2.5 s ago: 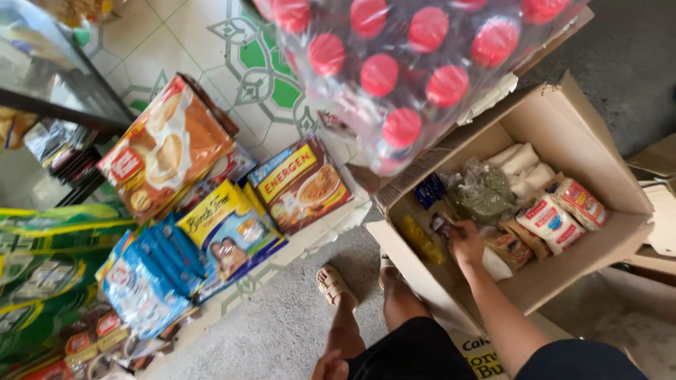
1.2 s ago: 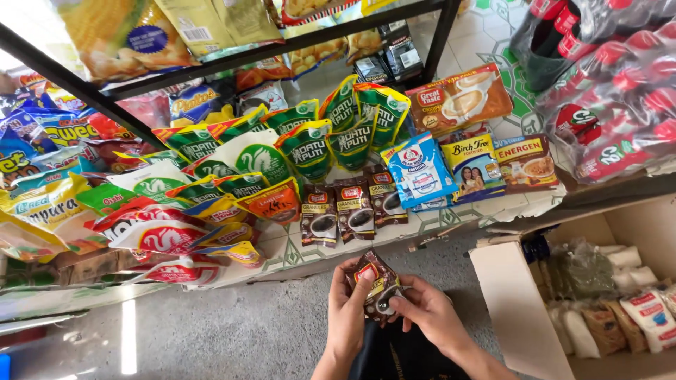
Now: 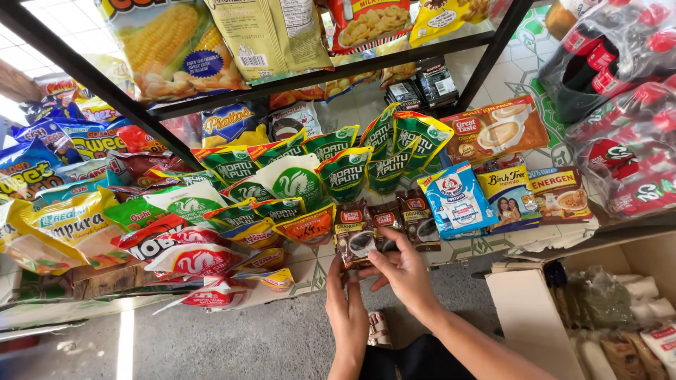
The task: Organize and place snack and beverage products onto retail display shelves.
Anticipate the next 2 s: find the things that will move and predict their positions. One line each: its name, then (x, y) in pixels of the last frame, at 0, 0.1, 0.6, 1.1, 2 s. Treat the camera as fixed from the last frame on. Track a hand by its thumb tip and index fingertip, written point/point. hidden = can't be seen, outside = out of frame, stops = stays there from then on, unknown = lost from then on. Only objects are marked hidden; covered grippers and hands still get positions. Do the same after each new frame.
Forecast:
brown Great Taste coffee sachets: (355, 239) (353, 241) (349, 240) (347, 233) (353, 222)
left hand: (350, 277)/(343, 261) (350, 278)/(331, 258) (355, 274)/(336, 251) (360, 271)/(327, 247) (412, 287)/(397, 271)
right hand: (376, 252)/(379, 228) (373, 256)/(377, 231) (367, 260)/(372, 233) (365, 255)/(371, 229) (513, 313)/(506, 309)

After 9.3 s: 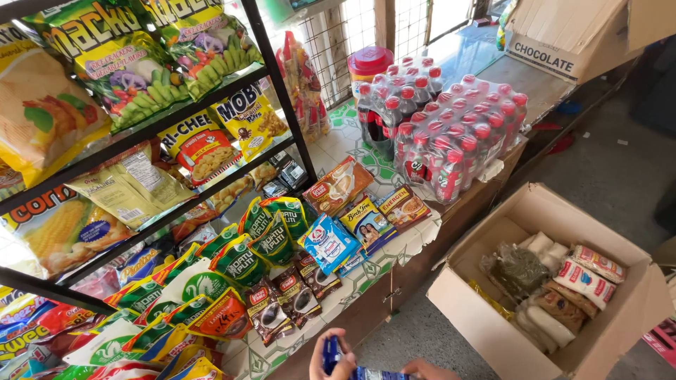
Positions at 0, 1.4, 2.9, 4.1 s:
strip of dark blue sachets: (359, 368) (348, 279) (301, 241) (287, 237)
left hand: (351, 356)/(340, 333) (323, 283)/(304, 260) (306, 250)/(296, 229) (289, 243)/(271, 236)
right hand: (414, 373)/(406, 364) (375, 292)/(366, 266) (311, 243)/(306, 222) (285, 251)/(275, 210)

